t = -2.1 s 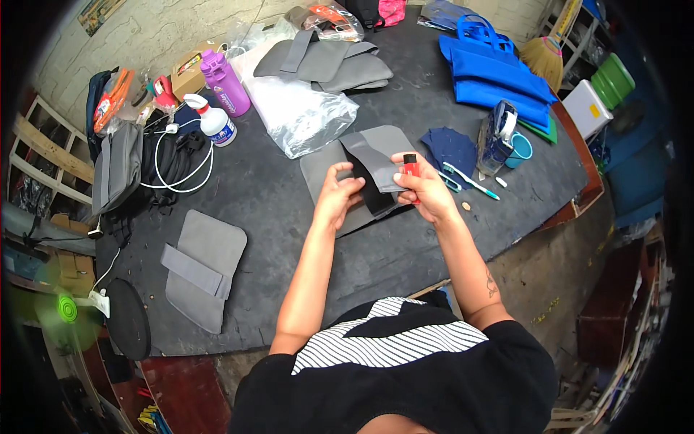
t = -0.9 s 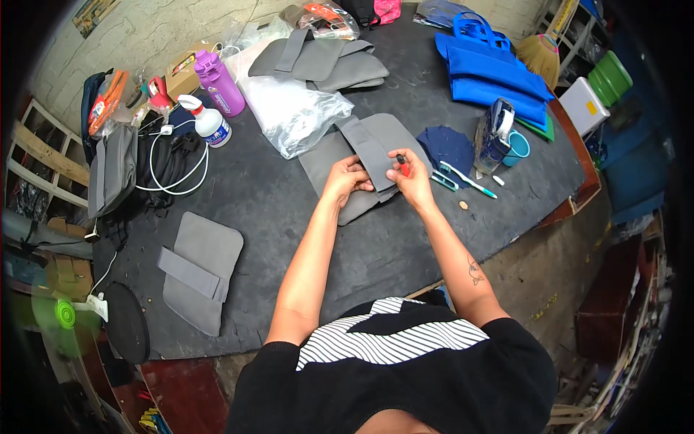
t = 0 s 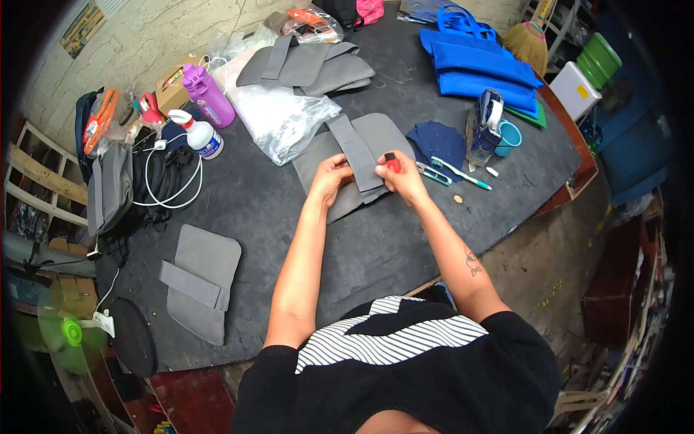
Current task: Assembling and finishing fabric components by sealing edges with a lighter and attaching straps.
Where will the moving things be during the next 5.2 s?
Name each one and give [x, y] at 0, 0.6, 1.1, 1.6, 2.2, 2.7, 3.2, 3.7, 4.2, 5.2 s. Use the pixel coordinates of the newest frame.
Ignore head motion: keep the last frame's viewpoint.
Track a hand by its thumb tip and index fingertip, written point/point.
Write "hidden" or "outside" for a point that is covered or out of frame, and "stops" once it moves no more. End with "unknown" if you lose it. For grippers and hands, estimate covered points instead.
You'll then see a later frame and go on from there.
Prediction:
gray fabric panel with strap: [354, 163] [357, 164] [354, 163] [361, 168] [347, 178] [340, 170] [342, 184] stops
red lighter: [393, 164] [388, 186] [387, 189] [382, 162] [383, 175] [375, 170] [373, 172] [372, 163] [375, 158] [371, 172]
left hand: [355, 168]/[357, 155] [344, 140]/[349, 146] [344, 137]/[340, 146] [351, 138]/[353, 141] [337, 133]/[339, 140] [344, 161]/[350, 160] [329, 154]/[342, 158] [334, 161]/[349, 165] [339, 157]/[350, 152] [335, 156]/[315, 140]
right hand: [375, 174]/[381, 161] [372, 201]/[373, 174] [371, 198]/[372, 176] [364, 166]/[364, 163] [366, 182]/[368, 178] [356, 171]/[357, 156] [360, 168]/[360, 173] [349, 168]/[350, 166] [357, 159]/[359, 160] [353, 177]/[354, 164]

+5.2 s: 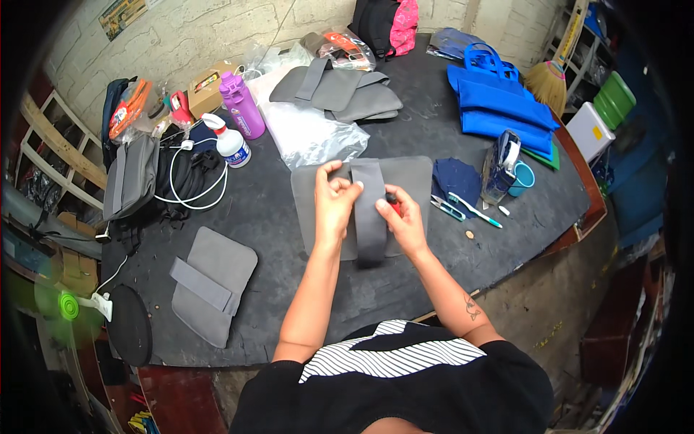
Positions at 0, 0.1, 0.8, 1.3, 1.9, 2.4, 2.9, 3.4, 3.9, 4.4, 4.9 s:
gray fabric panel with strap: [364, 206] [368, 213] [365, 202] [349, 189] [353, 200] [357, 200] [357, 210] [352, 188] [351, 200] stops
red lighter: [393, 202] [399, 197] [391, 203] [390, 224] [392, 228] [395, 234] [424, 232] [455, 229] stops
left hand: [360, 183]/[342, 165] [365, 195]/[344, 176] [362, 177]/[337, 148] [341, 136]/[318, 125] [361, 182]/[330, 157] [342, 169]/[334, 167] [164, 407]/[180, 407] [117, 409]/[127, 413] [114, 416]/[120, 421] [108, 423]/[112, 430] [92, 420]/[94, 426]
right hand: [375, 205]/[377, 192] [377, 196]/[377, 182] [369, 200]/[372, 185] [368, 225]/[387, 223] [369, 234]/[380, 235] [373, 238]/[380, 232] [438, 225]/[447, 213] [398, 197]/[397, 188] [397, 210]/[406, 200] [415, 208]/[421, 198] [439, 222]/[441, 214]

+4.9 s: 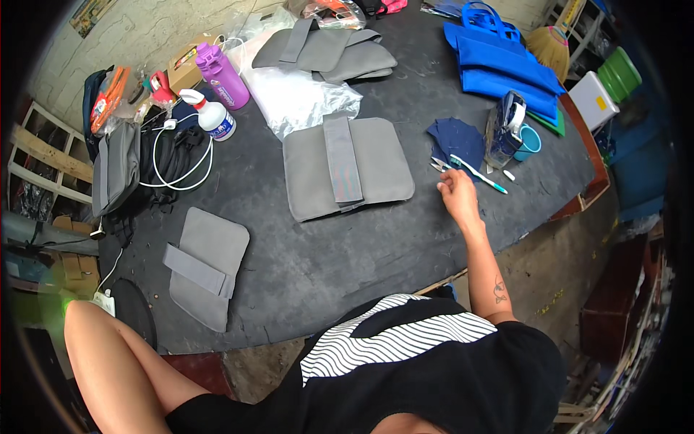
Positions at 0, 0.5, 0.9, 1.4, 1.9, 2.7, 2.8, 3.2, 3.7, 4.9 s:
gray fabric panel with strap: [347, 167] [347, 167] [355, 157] [358, 154] [364, 154] [358, 143] [354, 143] [347, 147] [347, 143] [348, 154]
green thread snips: [442, 167] [449, 173] [421, 175] [436, 164] [434, 158] [444, 121] [441, 117] [428, 111] [384, 171] [381, 113]
left hand: [111, 425]/[114, 431] [161, 386]/[172, 394] [370, 179]/[372, 158] [374, 165]/[376, 147] [354, 147]/[348, 147] [295, 129]/[296, 114] [291, 130]/[293, 116] [315, 111]/[302, 91] [346, 123]/[335, 93] [348, 117]/[357, 97]
right hand: [441, 186]/[443, 178] [456, 180]/[458, 175] [415, 178]/[426, 171] [426, 167]/[433, 164] [421, 163]/[427, 162] [417, 128]/[421, 116] [415, 124]/[418, 113] [403, 119]/[404, 108] [361, 183]/[366, 172] [381, 117]/[388, 107]

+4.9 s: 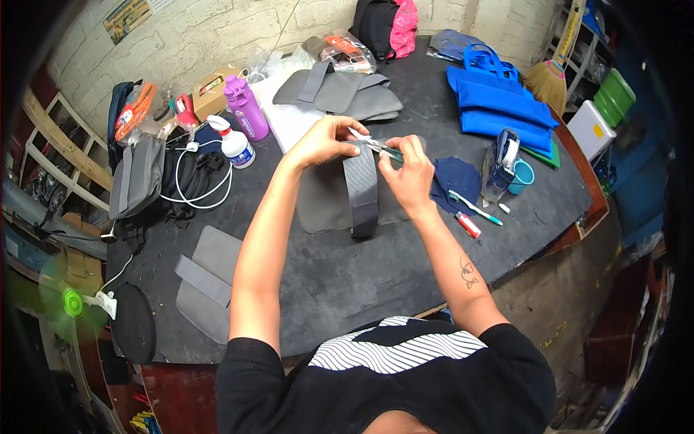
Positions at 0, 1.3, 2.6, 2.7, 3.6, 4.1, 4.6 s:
red lighter: [468, 225] [468, 225] [468, 225] [468, 225] [459, 217] [373, 221] [369, 222]
green thread snips: [385, 151] [434, 156] [432, 181] [431, 185] [417, 217] stops
left hand: [357, 154]/[365, 137] [404, 136]/[403, 134] [310, 191]/[315, 187] [310, 192]/[315, 188] [336, 199]/[348, 190] [333, 208]/[362, 199] [336, 209]/[365, 199]
right hand: [386, 155]/[392, 146] [420, 150]/[434, 141] [420, 182]/[422, 178] [420, 185]/[422, 183] [453, 217]/[463, 208] [364, 225]/[376, 216] [364, 228]/[376, 218]

